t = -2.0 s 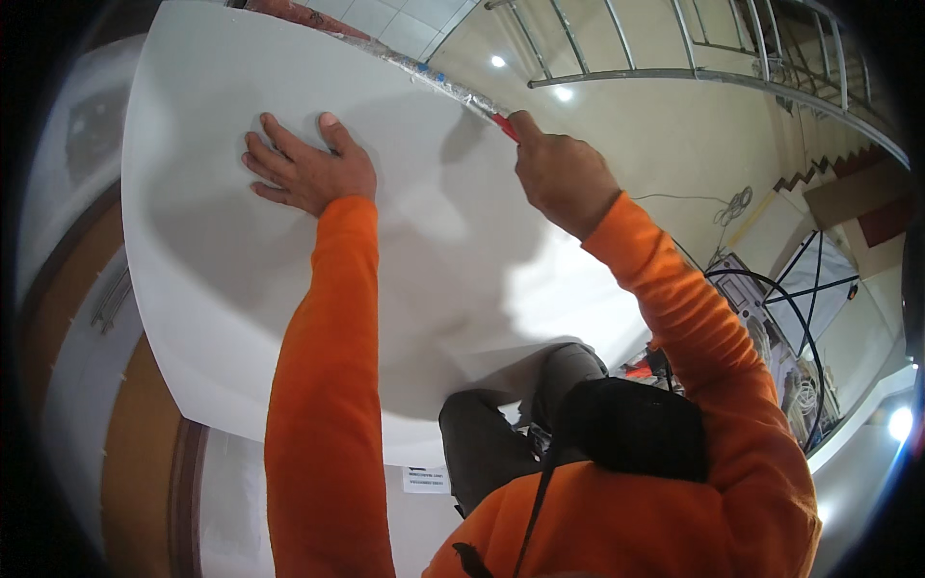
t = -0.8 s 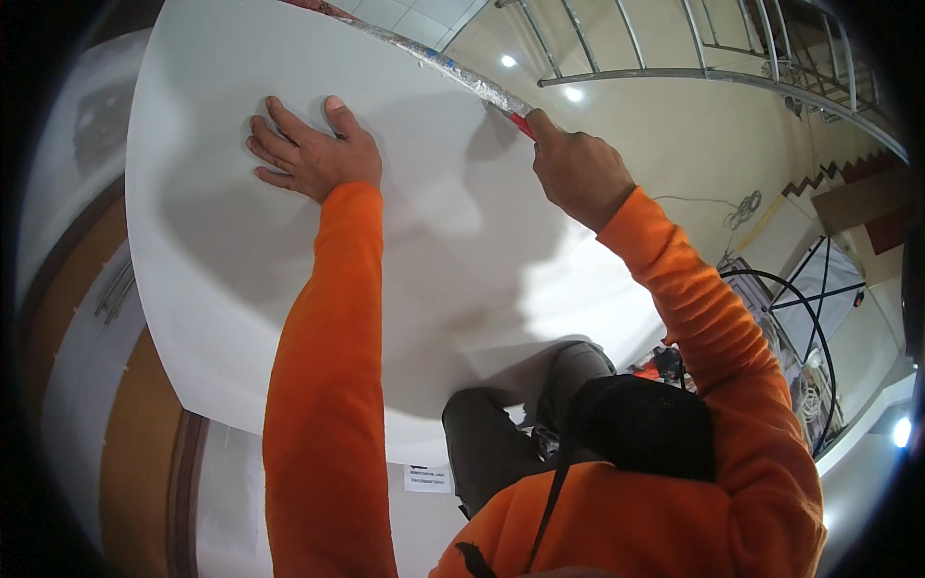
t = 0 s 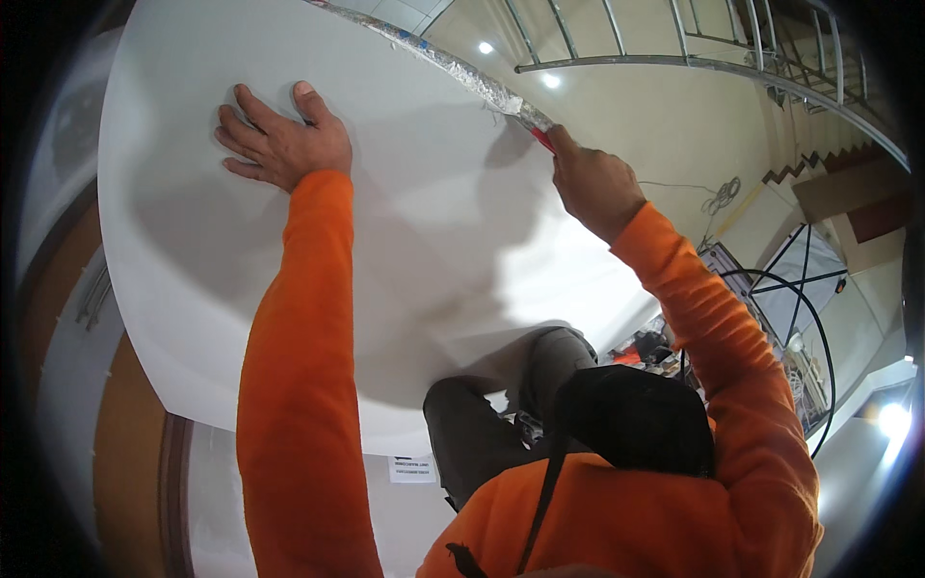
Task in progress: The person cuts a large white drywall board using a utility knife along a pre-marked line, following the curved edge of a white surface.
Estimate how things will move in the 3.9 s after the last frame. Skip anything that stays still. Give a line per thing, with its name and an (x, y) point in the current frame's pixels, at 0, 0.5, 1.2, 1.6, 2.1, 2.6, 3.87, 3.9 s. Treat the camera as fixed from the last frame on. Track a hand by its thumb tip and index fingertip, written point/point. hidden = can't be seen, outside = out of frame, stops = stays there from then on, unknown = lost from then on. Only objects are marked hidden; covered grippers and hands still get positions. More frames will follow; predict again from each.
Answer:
red utility knife: (542, 137) (463, 79) (498, 103) (491, 100) (522, 132) (501, 113) (532, 134) (533, 134)
right hand: (556, 160)/(558, 140) (490, 109)/(491, 85) (532, 125)/(528, 105) (514, 125)/(515, 104) (546, 159)/(542, 134) (522, 140)/(524, 118) (548, 154)/(549, 134) (547, 153)/(549, 133)

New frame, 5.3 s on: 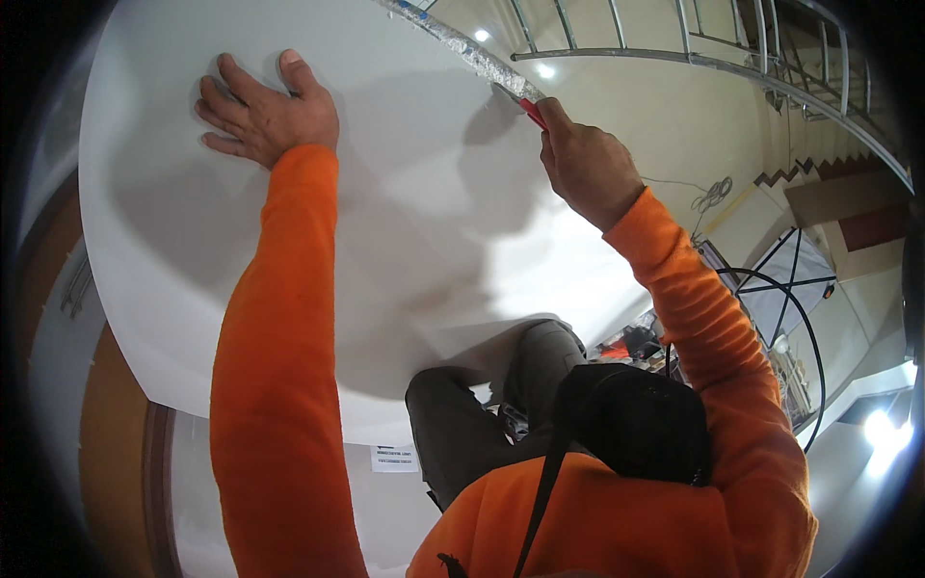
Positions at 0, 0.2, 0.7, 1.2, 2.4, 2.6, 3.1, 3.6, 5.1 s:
red utility knife: (532, 111) (533, 115) (556, 137) (543, 121) (564, 139) (564, 149) (610, 180) (570, 152) (566, 137)
right hand: (546, 142)/(550, 116) (551, 143)/(555, 121) (568, 167)/(572, 144) (556, 149)/(561, 128) (575, 167)/(580, 146) (577, 174)/(582, 155) (606, 199)/(612, 181) (582, 176)/(587, 153) (582, 161)/(585, 144)

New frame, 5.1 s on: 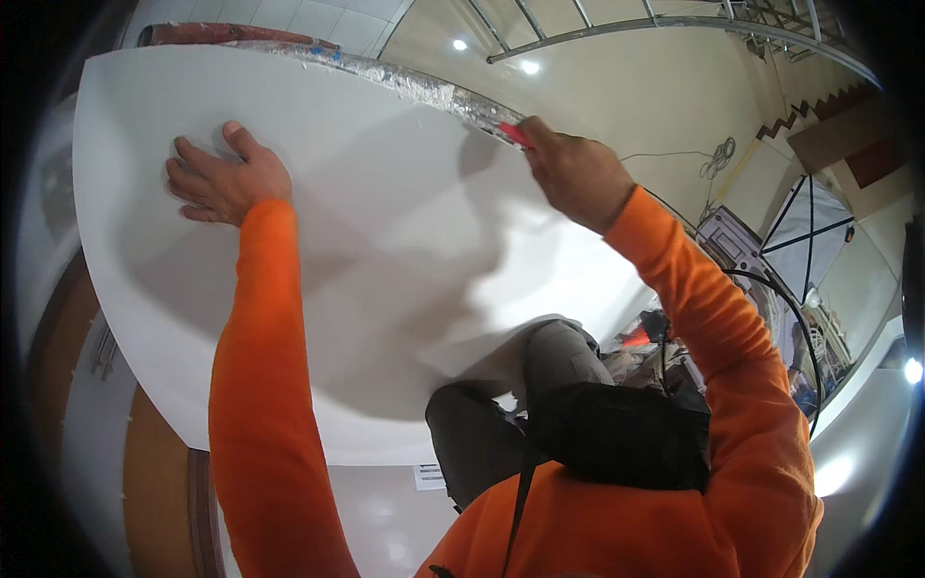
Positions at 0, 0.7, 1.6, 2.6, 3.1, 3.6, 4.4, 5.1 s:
red utility knife: (513, 134) (466, 125) (615, 168) (606, 159) (631, 151) (613, 152) (618, 177) (610, 178)
left hand: (230, 123)/(178, 140) (232, 126)/(178, 147) (227, 129)/(178, 146) (258, 100)/(213, 79) unknown
right hand: (536, 155)/(535, 136) (492, 148)/(488, 125) (603, 176)/(609, 153) (605, 172)/(623, 156) (615, 163)/(632, 152) (605, 164)/(620, 153) (609, 181)/(615, 164) (611, 177)/(614, 160)

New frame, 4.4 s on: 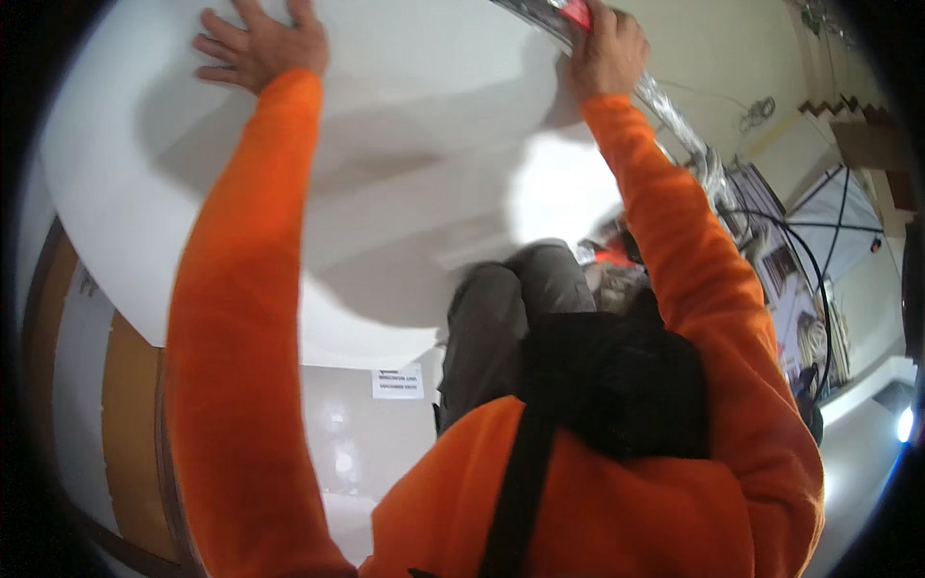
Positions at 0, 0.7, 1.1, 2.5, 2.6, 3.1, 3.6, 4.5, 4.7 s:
red utility knife: (577, 13) (566, 16) (560, 18) outside outside outside outside outside outside
right hand: (563, 19)/outside (566, 13)/outside (562, 29)/(570, 1) outside outside outside outside outside outside

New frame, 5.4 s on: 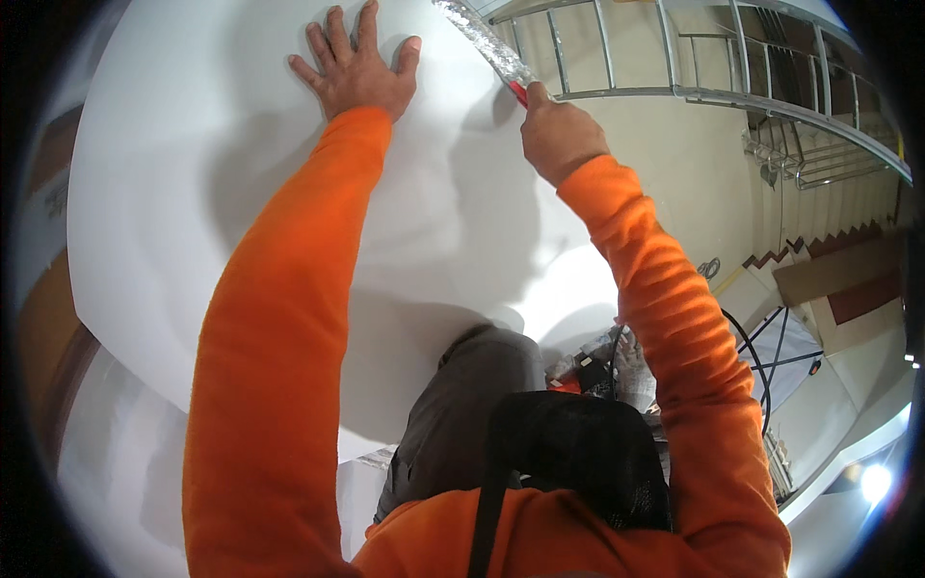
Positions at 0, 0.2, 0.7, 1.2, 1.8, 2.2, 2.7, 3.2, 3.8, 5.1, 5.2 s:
red utility knife: (519, 94) (526, 115) (547, 135) (529, 103) (535, 92) (521, 84) (543, 118) (539, 129) (540, 123) (556, 144) (552, 147)
right hand: (543, 124)/(542, 111) (552, 140)/(552, 128) (570, 160)/(571, 145) (549, 131)/(551, 114) (547, 116)/(554, 105) (537, 112)/(545, 104) (553, 140)/(557, 125) (559, 150)/(562, 132) (557, 152)/(563, 134) (575, 171)/(579, 158) (574, 174)/(579, 160)

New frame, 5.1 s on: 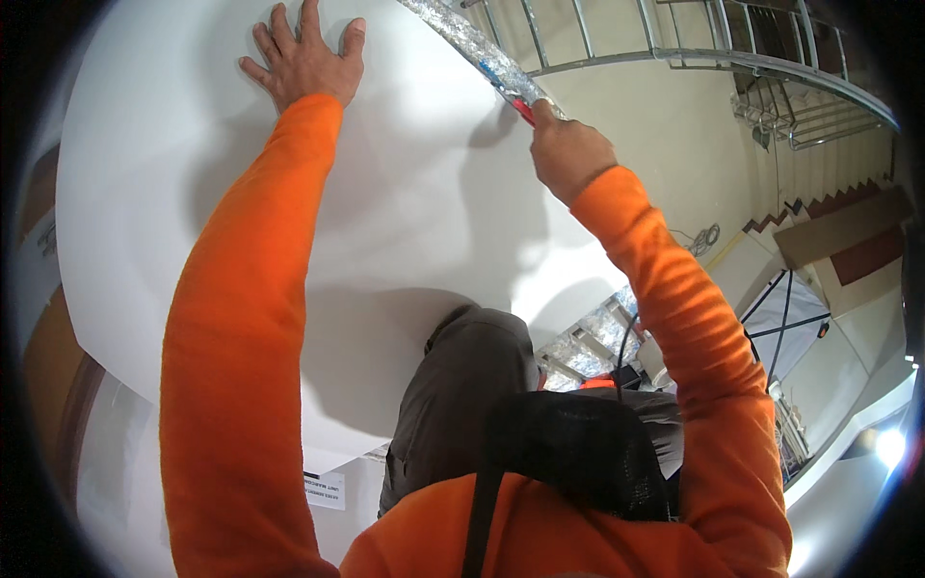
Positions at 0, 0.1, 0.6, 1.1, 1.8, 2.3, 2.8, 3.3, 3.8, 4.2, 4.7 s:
red utility knife: (525, 110) (521, 114) (534, 122) (522, 110) (546, 150) (548, 152) (556, 159) (546, 135) (551, 149) (591, 193) (564, 159)
right hand: (547, 136)/(551, 122) (547, 140)/(551, 124) (554, 147)/(556, 130) (543, 136)/(547, 121) (567, 174)/(568, 163) (568, 176)/(569, 164) (573, 181)/(575, 171) (564, 162)/(567, 150) (571, 179)/(573, 165) (599, 217)/(602, 201) (576, 183)/(579, 166)

